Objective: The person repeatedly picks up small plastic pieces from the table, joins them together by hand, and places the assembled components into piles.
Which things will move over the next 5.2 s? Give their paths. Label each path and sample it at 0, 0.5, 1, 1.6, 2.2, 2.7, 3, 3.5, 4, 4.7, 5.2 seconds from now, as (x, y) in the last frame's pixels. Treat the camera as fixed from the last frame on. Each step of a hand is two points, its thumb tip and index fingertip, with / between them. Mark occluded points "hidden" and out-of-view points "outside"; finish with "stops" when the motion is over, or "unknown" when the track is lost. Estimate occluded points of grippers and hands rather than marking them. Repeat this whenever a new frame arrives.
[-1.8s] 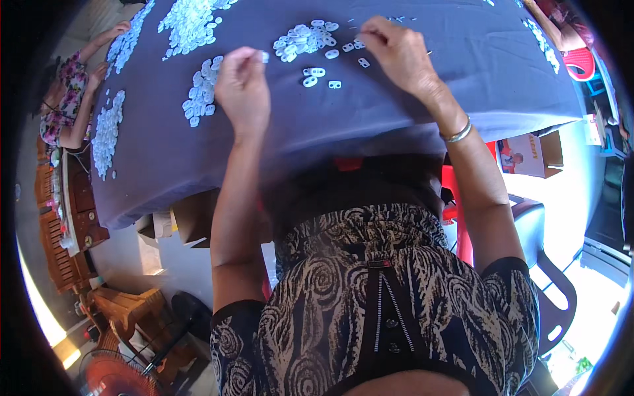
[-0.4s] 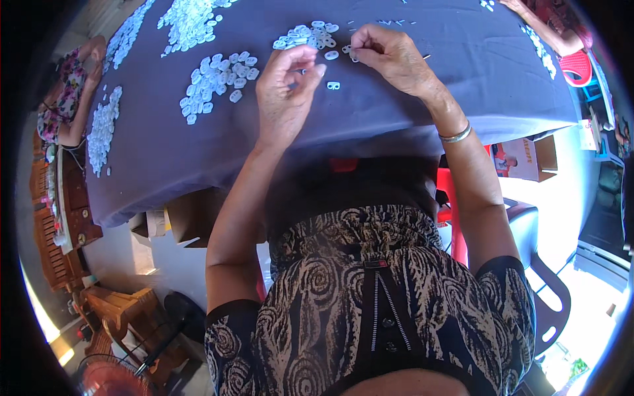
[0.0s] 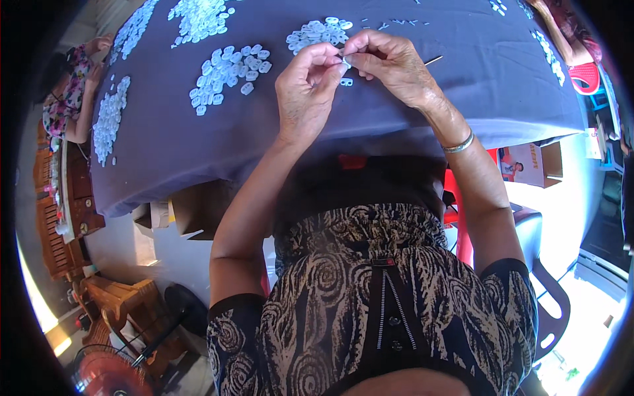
white two-hole plastic base: (346, 62) (347, 64) (341, 66) (335, 63) (328, 64) (332, 66) (342, 68) (348, 71) (353, 74) (348, 76) (346, 79)
left hand: (345, 67)/(338, 51) (338, 65)/(337, 49) (335, 65)/(335, 48) (330, 65)/(326, 47) (329, 65)/(321, 48) (334, 67)/(325, 50) (341, 70)/(334, 53) (346, 74)/(340, 56) (350, 78)/(342, 57) (349, 78)/(338, 57) (344, 79)/(335, 58)
right hand: (351, 57)/(344, 56) (352, 52)/(346, 68) (343, 54)/(335, 62) (344, 57)/(339, 57) (340, 62)/(339, 64) (392, 41)/(393, 36) (388, 47)/(392, 42) (353, 55)/(346, 55) (349, 61)/(345, 62) stops

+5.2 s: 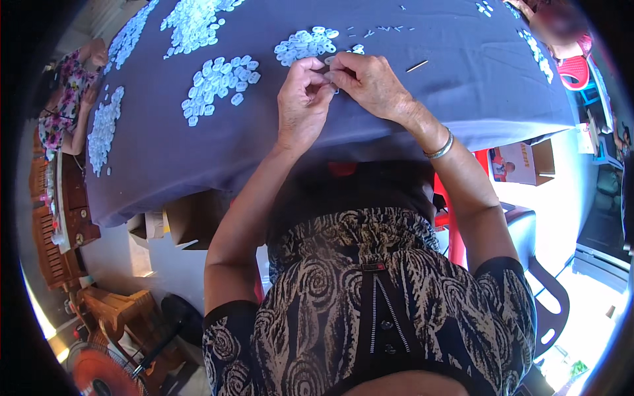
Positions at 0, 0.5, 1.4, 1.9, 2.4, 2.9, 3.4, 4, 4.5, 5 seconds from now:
white two-hole plastic base: (333, 87) (333, 79) (306, 66) (312, 67) (317, 70) (333, 75) stops
left hand: (331, 86)/(322, 66) (333, 82)/(319, 64) (307, 71)/(294, 60) (311, 71)/(300, 61) (315, 72)/(305, 61) (333, 78)/(321, 60) (331, 79)/(320, 61) (328, 81)/(317, 61) (331, 81)/(320, 62) (333, 81)/(323, 61)
right hand: (333, 72)/(336, 68) (362, 45)/(356, 35) (342, 53)/(339, 47) (338, 67)/(341, 59) (346, 61)/(344, 55) (338, 55)/(335, 52) (335, 58)/(332, 55) (335, 69)/(327, 64) (335, 63)/(328, 63) (336, 56)/(330, 53)

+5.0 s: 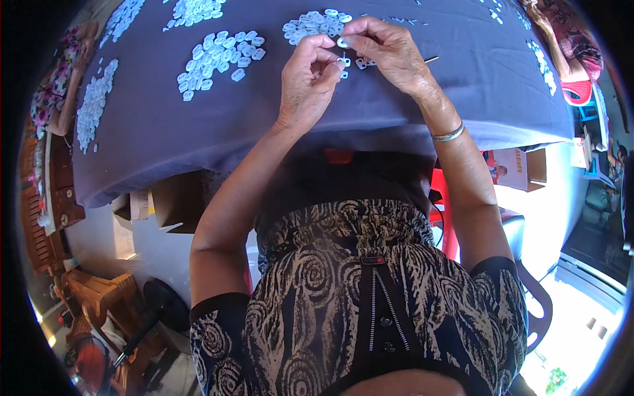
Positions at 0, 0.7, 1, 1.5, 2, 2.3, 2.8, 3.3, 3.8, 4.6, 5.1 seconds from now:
white oval plastic cover: (343, 43) (393, 54) (393, 54) (393, 54) (393, 54) (393, 54) (380, 42) (353, 47) (349, 50) (344, 59) (342, 55)
right hand: (348, 40)/(341, 37) (389, 35)/(389, 30) (389, 46)/(400, 42) (400, 41)/(400, 38) (399, 31)/(397, 26) (392, 30)/(391, 25) (382, 41)/(385, 33) (356, 41)/(349, 42) (352, 45)/(345, 46) (348, 56)/(343, 55) (345, 69)/(342, 51)

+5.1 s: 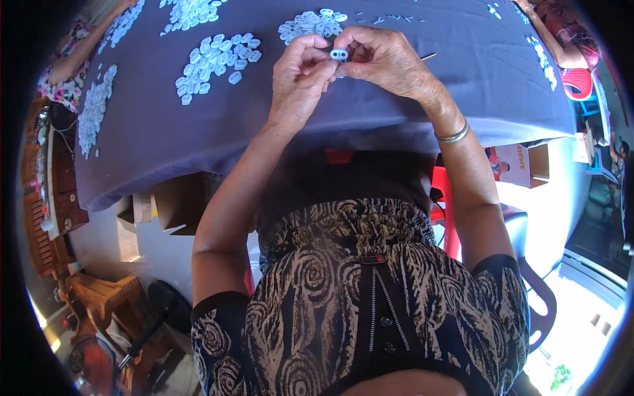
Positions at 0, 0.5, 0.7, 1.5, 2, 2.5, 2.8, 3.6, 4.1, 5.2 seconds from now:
white two-hole plastic base: (339, 56) (340, 57) (340, 59) (326, 57) (312, 54) (302, 53) (296, 52) hidden hidden hidden
white oval plastic cover: (339, 54) (340, 56) (341, 58) (326, 57) (312, 54) (302, 53) (296, 52) hidden hidden hidden
white two-hole plastic base: hidden hidden hidden hidden hidden hidden hidden (325, 58) (339, 57) (335, 53)
left hand: (336, 64)/(327, 44) (337, 57)/(332, 43) (336, 59)/(333, 42) (304, 45)/(333, 33) (294, 52)/(319, 64) (329, 51)/(325, 48) (294, 44)/(290, 43) (327, 56)/(323, 44) (339, 62)/(330, 45) (333, 57)/(327, 39)
right hand: (343, 69)/(339, 51) (342, 67)/(337, 45) (338, 71)/(335, 42) (318, 73)/(329, 55) (310, 92)/(306, 72) (319, 65)/(335, 56) (364, 35)/(367, 29) (358, 44)/(360, 40) (342, 50)/(338, 50) (343, 45)/(339, 49)

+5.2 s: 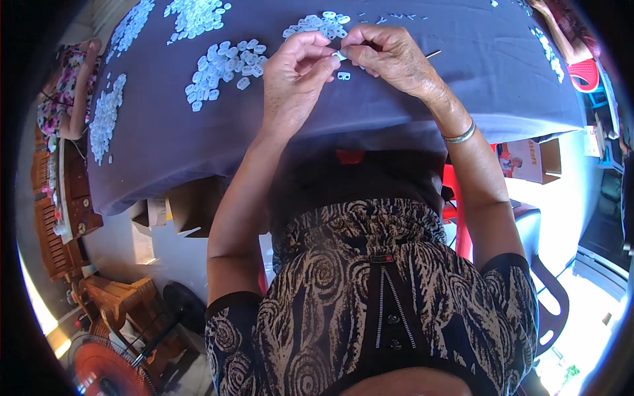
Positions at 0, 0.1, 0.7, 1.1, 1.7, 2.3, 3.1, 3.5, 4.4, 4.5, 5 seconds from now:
white two-hole plastic base: (339, 55) (336, 57) (338, 65) (333, 63) (335, 60) (347, 68) (348, 66) (347, 68) (337, 67) (337, 63) (303, 47)
left hand: (337, 59)/(330, 42) (337, 61)/(328, 42) (333, 65)/(332, 50) (330, 65)/(326, 48) (332, 62)/(326, 45) (341, 69)/(331, 49) (342, 69)/(329, 47) (342, 69)/(330, 47) (337, 68)/(319, 61) (332, 64)/(313, 59) (300, 49)/(282, 47)
right hand: (346, 48)/(343, 51) (344, 49)/(341, 52) (354, 48)/(353, 52) (391, 19)/(393, 16) (361, 20)/(365, 14) (346, 53)/(341, 52) (345, 56)/(344, 55) (344, 56)/(344, 55) (341, 56)/(345, 52) (346, 49)/(350, 46) (338, 70)/(332, 56)

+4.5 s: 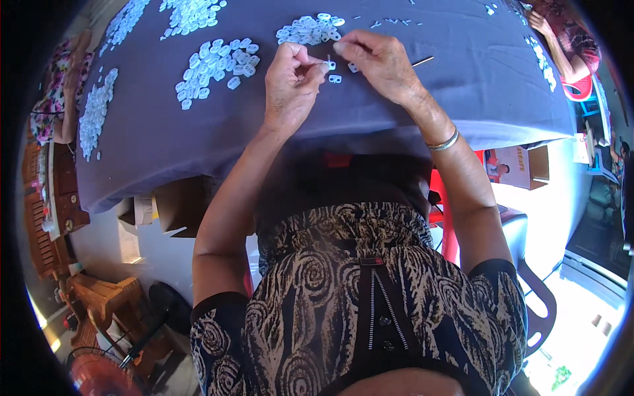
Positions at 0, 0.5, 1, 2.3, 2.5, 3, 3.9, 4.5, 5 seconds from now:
white two-hole plastic base: (330, 65) (297, 47) (304, 51) (337, 67) (329, 60) (286, 49) (295, 44) (320, 54) (320, 56)
small rectangular two-hole plastic piece: (335, 79) (325, 76) (361, 70) (361, 70) (361, 70) hidden hidden hidden hidden
white oval plastic cover: hidden (314, 65) (314, 65) (314, 65) (314, 65) (314, 65) (315, 58) (345, 54) (346, 55)
left hand: (324, 66)/(306, 60) (294, 50)/(275, 46) (301, 54)/(284, 49) (334, 68)/(321, 63) (326, 64)/(313, 59) (290, 49)/(275, 49) (293, 48)/(280, 49) (317, 58)/(305, 55) (318, 59)/(306, 54)
right hand: (340, 51)/(343, 49) (330, 72)/(325, 58) (362, 51)/(363, 43) (394, 68)/(398, 61) (390, 59)/(393, 54) (344, 58)/(343, 53) (323, 59)/(321, 50) (348, 55)/(350, 46) (354, 54)/(357, 48)

